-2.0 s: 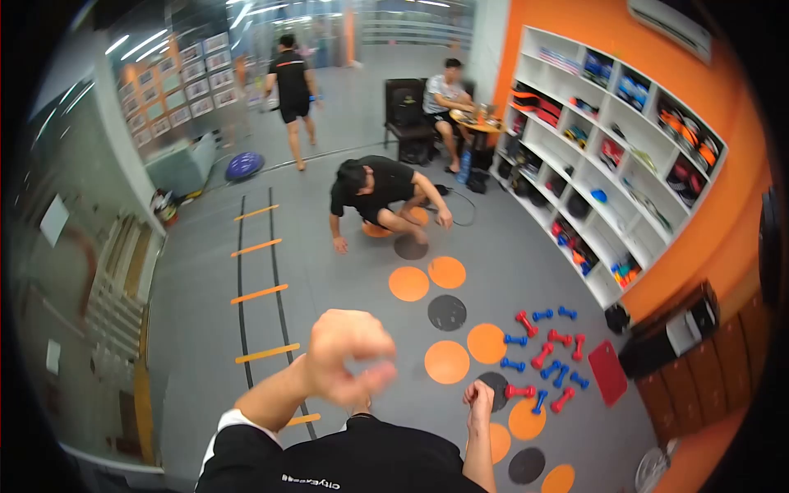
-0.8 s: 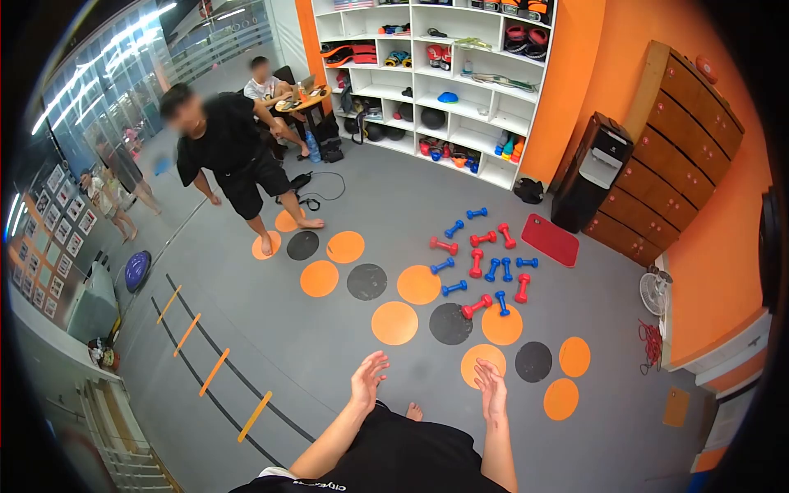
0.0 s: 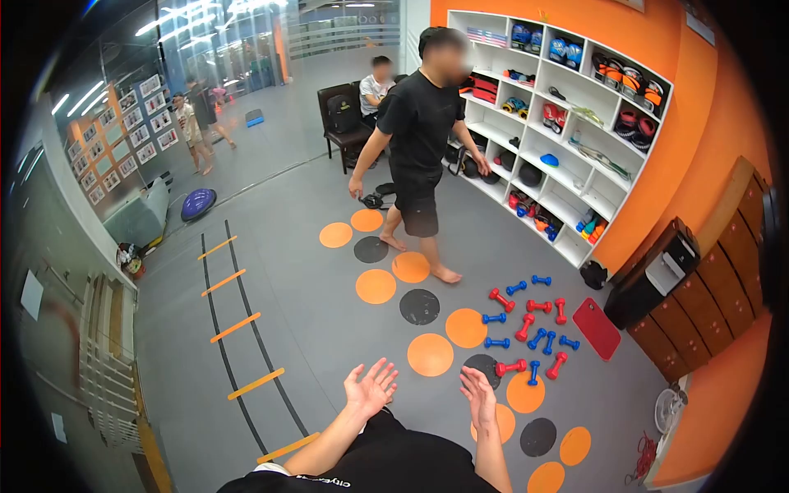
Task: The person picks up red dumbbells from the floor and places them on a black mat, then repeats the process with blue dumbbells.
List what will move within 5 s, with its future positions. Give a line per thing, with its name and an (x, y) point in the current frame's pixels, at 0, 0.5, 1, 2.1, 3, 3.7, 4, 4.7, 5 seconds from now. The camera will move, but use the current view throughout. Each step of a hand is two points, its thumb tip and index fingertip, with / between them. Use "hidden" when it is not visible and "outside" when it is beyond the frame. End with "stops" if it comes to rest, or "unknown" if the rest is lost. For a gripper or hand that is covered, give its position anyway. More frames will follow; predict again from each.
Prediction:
left hand: (362, 365)/(385, 359) (400, 346)/(421, 345) (420, 279)/(442, 284) (393, 220)/(408, 221) (460, 175)/(473, 181) (464, 188)/(470, 193) (475, 197)/(479, 202) (522, 221)/(523, 226) (535, 230)/(534, 236)
right hand: (481, 381)/(469, 370) (505, 380)/(497, 369) (531, 361)/(529, 351) (508, 231)/(502, 231) (524, 235)/(520, 234) (517, 236)/(513, 236) (531, 244)/(526, 243) (585, 264)/(580, 263) (587, 276)/(583, 274)

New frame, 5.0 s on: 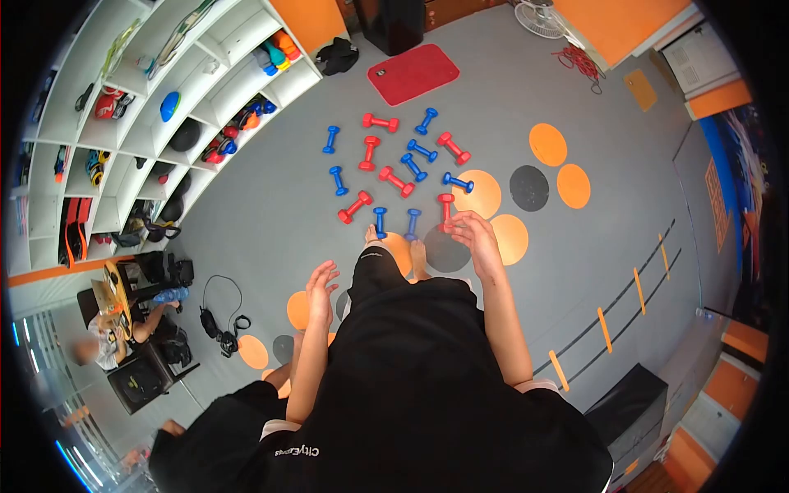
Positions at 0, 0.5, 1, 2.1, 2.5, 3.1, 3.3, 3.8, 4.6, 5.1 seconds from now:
left hand: (326, 269)/(331, 262) (308, 242)/(317, 237) (231, 246)/(239, 242) (259, 210)/(270, 205) (311, 188)/(320, 187) (310, 144)/(319, 145) (316, 129)/(324, 132) (338, 140)/(344, 145) (360, 208)/(356, 205) (359, 209)/(359, 208)
right hand: (466, 217)/(455, 218) (436, 213)/(425, 211) (348, 211)/(340, 212) (364, 213)/(357, 215) (467, 169)/(456, 170) (487, 127)/(474, 129) (479, 123)/(465, 125) (461, 137)/(450, 143) (442, 211)/(447, 213) (440, 209)/(442, 210)

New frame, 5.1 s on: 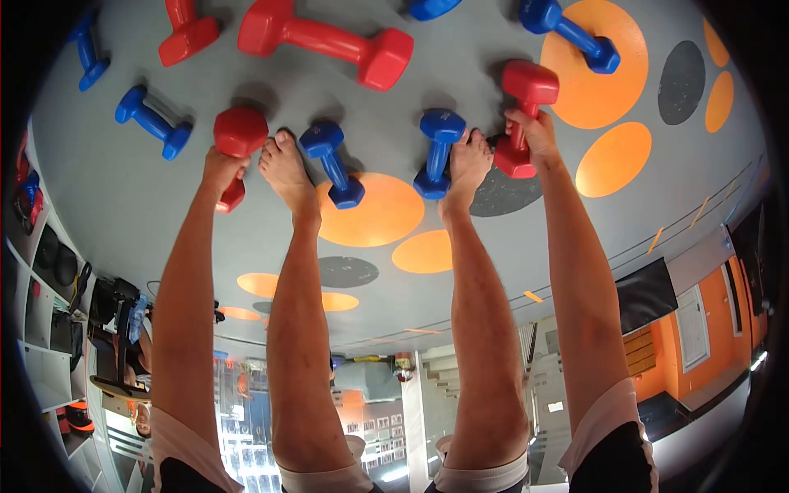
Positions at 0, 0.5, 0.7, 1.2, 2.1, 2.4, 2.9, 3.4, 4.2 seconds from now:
red dumbbell: (233, 157) (223, 452) hidden hidden hidden hidden (701, 427) (703, 396) (678, 385)
red dumbbell: (524, 120) outside hidden hidden outside outside (640, 454) (653, 425) (643, 404)
left hand: (245, 160)/(245, 156) (225, 459)/(227, 448) unknown
right hand: (506, 110)/(509, 112) outside unknown

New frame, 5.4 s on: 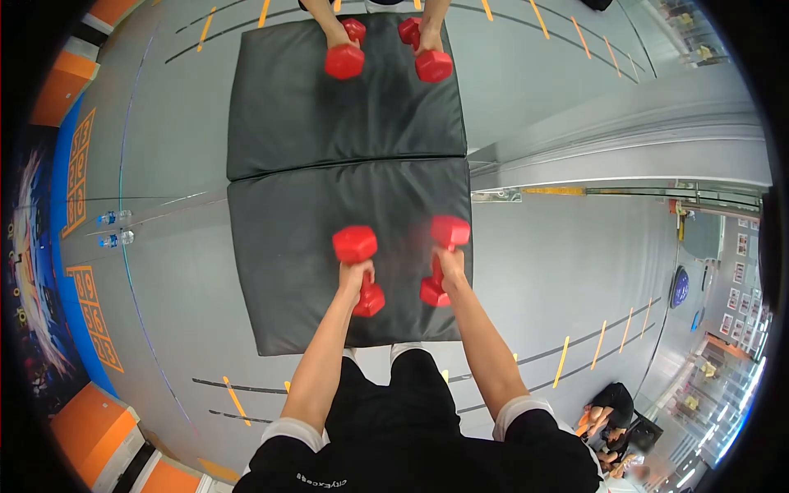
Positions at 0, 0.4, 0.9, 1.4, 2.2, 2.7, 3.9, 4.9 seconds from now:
red dumbbell: (360, 271) (397, 214) (407, 210) stops
red dumbbell: (443, 260) (433, 212) (439, 213) (430, 229) stops
left hand: (370, 266)/(368, 263) (408, 204)/(406, 209) (382, 233)/(373, 231) (321, 422)/(326, 403) outside outside outside outside
right hand: (432, 251)/(434, 252) (421, 198)/(422, 204) (439, 224)/(452, 217) (513, 404)/(511, 394) outside outside outside outside

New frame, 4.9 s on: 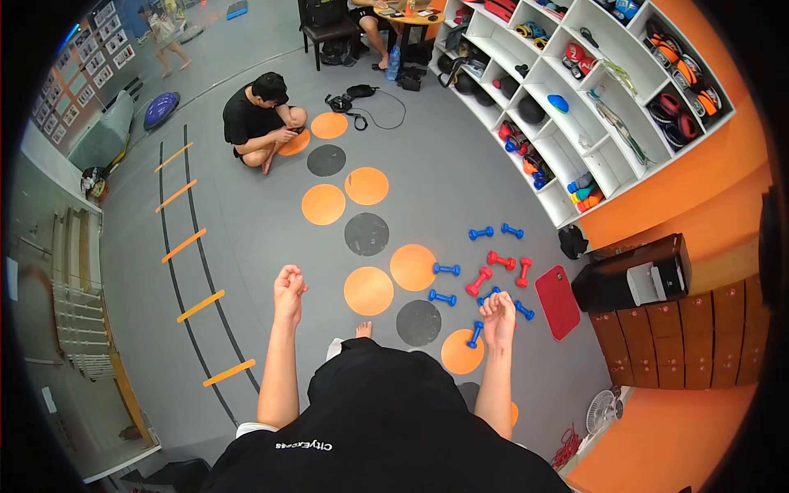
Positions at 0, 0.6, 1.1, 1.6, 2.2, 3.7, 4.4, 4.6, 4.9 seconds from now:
left hand: (302, 275)/(298, 271) (310, 176)/(308, 175) (374, 108)/(374, 108) (468, 58)/(469, 60) (559, 98)/(559, 100) (595, 203)/(592, 205) (515, 230)/(513, 236) (513, 227)/(510, 231) (516, 223)/(516, 227)
right hand: (501, 295)/(501, 305) (480, 149)/(480, 157) (524, 132)/(522, 138) (555, 157)/(550, 159) (585, 197)/(579, 195) (569, 193)/(569, 192) (491, 230)/(488, 236) (489, 229)/(484, 235) (495, 223)/(488, 227)

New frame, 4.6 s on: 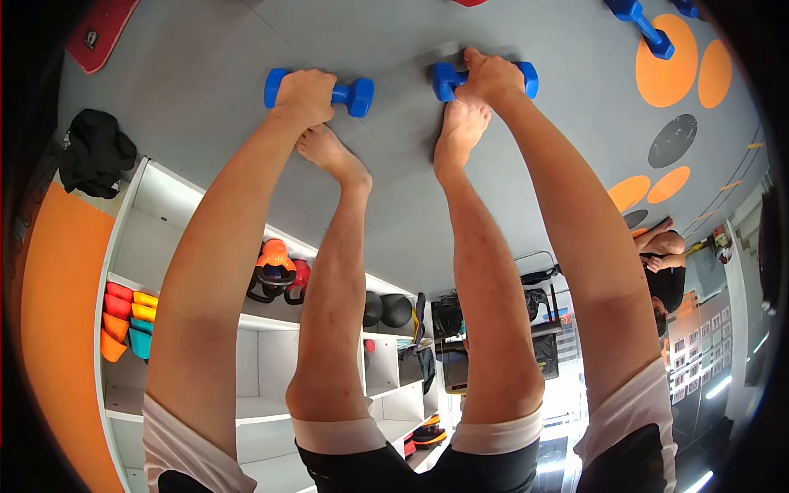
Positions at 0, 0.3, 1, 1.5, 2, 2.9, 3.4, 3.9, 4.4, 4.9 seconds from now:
blue dumbbell: (319, 92) (312, 111) hidden hidden hidden hidden hidden hidden hidden hidden
blue dumbbell: (485, 80) (502, 116) hidden outside outside hidden hidden hidden hidden hidden
left hand: (326, 109)/(329, 85) (330, 133)/(321, 113) unknown
right hand: (464, 92)/(469, 68) (475, 135)/(484, 109) unknown

